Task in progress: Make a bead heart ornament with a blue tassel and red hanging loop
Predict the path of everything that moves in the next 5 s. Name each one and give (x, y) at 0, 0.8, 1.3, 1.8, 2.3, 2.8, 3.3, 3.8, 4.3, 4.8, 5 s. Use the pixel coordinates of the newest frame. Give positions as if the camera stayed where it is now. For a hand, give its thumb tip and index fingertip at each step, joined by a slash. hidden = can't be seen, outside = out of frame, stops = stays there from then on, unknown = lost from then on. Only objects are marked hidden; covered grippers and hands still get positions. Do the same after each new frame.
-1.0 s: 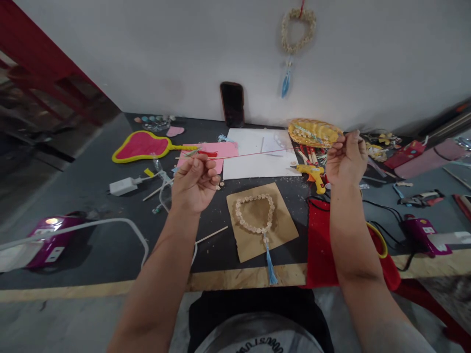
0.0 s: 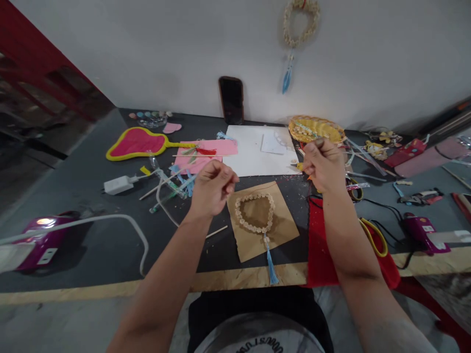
thin red cord: (265, 175) (273, 190) (266, 173) (266, 176) (261, 175) (261, 172) (267, 170) (270, 162) (253, 178) (261, 180) (261, 180)
left hand: (234, 168)/(225, 174) (269, 173)/(263, 183) (274, 181)/(265, 189) (259, 183)/(260, 187) (248, 166)/(253, 172) (219, 148)/(224, 158) (231, 160)/(235, 167) (234, 176)/(228, 186) (246, 164)/(239, 177) (261, 185)/(258, 193) (264, 184)/(257, 194)
right hand: (308, 141)/(310, 151) (270, 171)/(275, 174) (261, 176)/(264, 179) (274, 160)/(275, 187) (267, 169)/(272, 180) (288, 163)/(289, 164) (307, 153)/(305, 155) (294, 158)/(294, 163) (267, 178)/(265, 187) (265, 179)/(265, 185) (265, 179)/(264, 183)

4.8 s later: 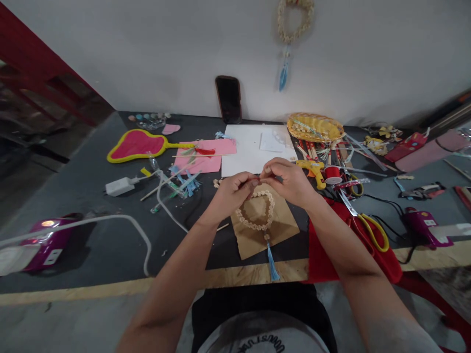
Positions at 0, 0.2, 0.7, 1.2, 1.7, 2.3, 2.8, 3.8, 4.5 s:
thin red cord: (259, 177) (259, 177) (259, 178) (259, 178) (258, 176) (259, 175) (259, 173) (257, 156) (258, 156)
left hand: (260, 182)/(257, 190) (262, 181)/(255, 191) (260, 180)/(256, 187) (260, 177)/(259, 184) (262, 177)/(259, 186) (265, 183)/(258, 190) (252, 170)/(252, 175) (215, 151)/(221, 159) (189, 140)/(202, 175)
right hand: (263, 177)/(264, 182) (263, 177)/(263, 180) (262, 176)/(258, 169) (264, 169)/(277, 182) (260, 174)/(270, 183) (268, 168)/(264, 176) (263, 173)/(269, 181) (298, 153)/(297, 156) (314, 141)/(319, 145)

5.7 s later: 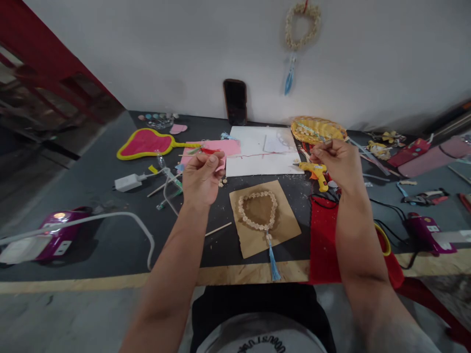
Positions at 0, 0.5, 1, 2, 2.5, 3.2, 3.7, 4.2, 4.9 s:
thin red cord: (263, 154) (262, 158) (262, 158) (260, 154) (257, 193) (262, 181) (267, 202) (263, 209) (282, 173)
left hand: (219, 155)/(211, 161) (211, 147)/(210, 153) (213, 150)/(209, 154) (178, 140)/(184, 158) (249, 170)/(234, 172) (266, 184)/(251, 185) (267, 194)/(253, 192) (266, 204)/(256, 200) (269, 190)/(266, 190)
right hand: (313, 150)/(316, 151) (311, 151)/(314, 151) (311, 151)/(314, 152) (320, 142)/(325, 147) (267, 186)/(273, 185) (258, 187)/(262, 186) (263, 189)/(263, 193) (260, 199)/(260, 196) (313, 139)/(314, 149)

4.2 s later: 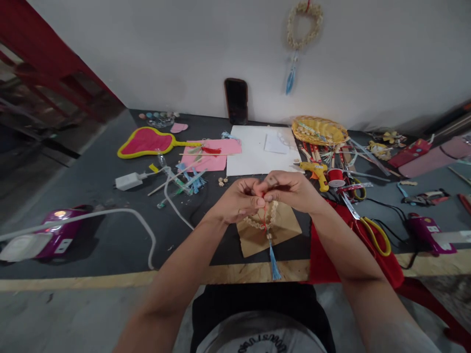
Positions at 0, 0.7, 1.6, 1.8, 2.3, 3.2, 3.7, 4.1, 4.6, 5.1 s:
thin red cord: (264, 208) (283, 172) (287, 181) (287, 179) (286, 175) (288, 180) (292, 178) (293, 180) (288, 173) (283, 168)
left hand: (268, 203)/(257, 199) (270, 189)/(267, 189) (278, 196)/(277, 201) (275, 196)/(272, 198) (273, 196)/(262, 194) (281, 192)/(279, 203) (277, 198)/(281, 188) (280, 202)/(274, 205) (276, 193)/(259, 190) (262, 168)/(264, 164)
right hand: (262, 198)/(261, 195) (314, 138)/(315, 148) (321, 138)/(323, 147) (324, 137)/(323, 149) (329, 138)/(325, 146) (311, 147)/(310, 150) (318, 139)/(322, 147) (325, 136)/(327, 143) (329, 131)/(331, 144) (323, 141)/(324, 147)

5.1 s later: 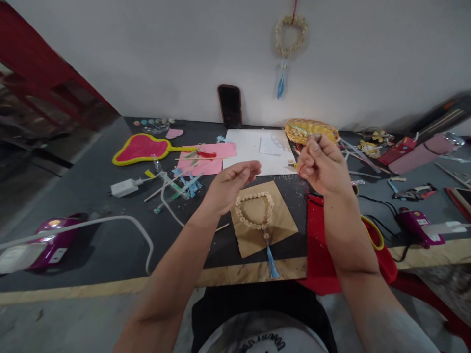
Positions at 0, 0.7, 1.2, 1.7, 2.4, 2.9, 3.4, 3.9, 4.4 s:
thin red cord: (277, 169) (271, 190) (270, 194) (281, 195) (298, 183) (278, 180) (251, 187) (258, 188) (256, 189)
left hand: (256, 169)/(259, 166) (274, 204)/(261, 204) (274, 204)/(264, 204) (279, 204)/(269, 209) (260, 199)/(256, 193) (246, 192)/(248, 185) (246, 186)/(252, 186) (248, 195)/(248, 200) (243, 194)/(244, 199)
right hand: (311, 141)/(314, 147) (275, 182)/(279, 188) (299, 175)/(292, 190) (292, 182)/(290, 185) (327, 165)/(327, 168) (291, 179)/(286, 182) (262, 188)/(261, 190) (257, 175)/(255, 177) (266, 180)/(264, 179)

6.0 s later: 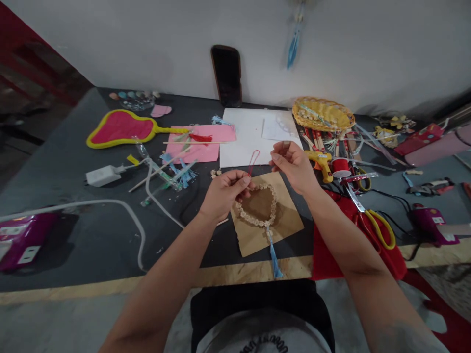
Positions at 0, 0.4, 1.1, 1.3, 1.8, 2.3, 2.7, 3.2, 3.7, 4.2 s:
thin red cord: (253, 162) (253, 163) (253, 165) (252, 166) (252, 179) (253, 180) (260, 178) (264, 180) (267, 179) (255, 164)
left hand: (256, 178)/(250, 183) (257, 177)/(252, 181) (257, 181)/(252, 183) (256, 182)/(252, 183) (253, 178)/(249, 179) (257, 180)/(248, 182) (263, 184)/(259, 184) (263, 188)/(257, 187) (266, 189)/(260, 192) (253, 181)/(252, 183)
right hand: (270, 153)/(276, 148) (251, 177)/(253, 176) (251, 174)/(255, 176) (251, 173)/(255, 176) (256, 170)/(257, 172) (257, 174)/(257, 175) (266, 163)/(264, 160) (273, 160)/(269, 160) (273, 159)/(271, 157) (256, 180)/(254, 178)

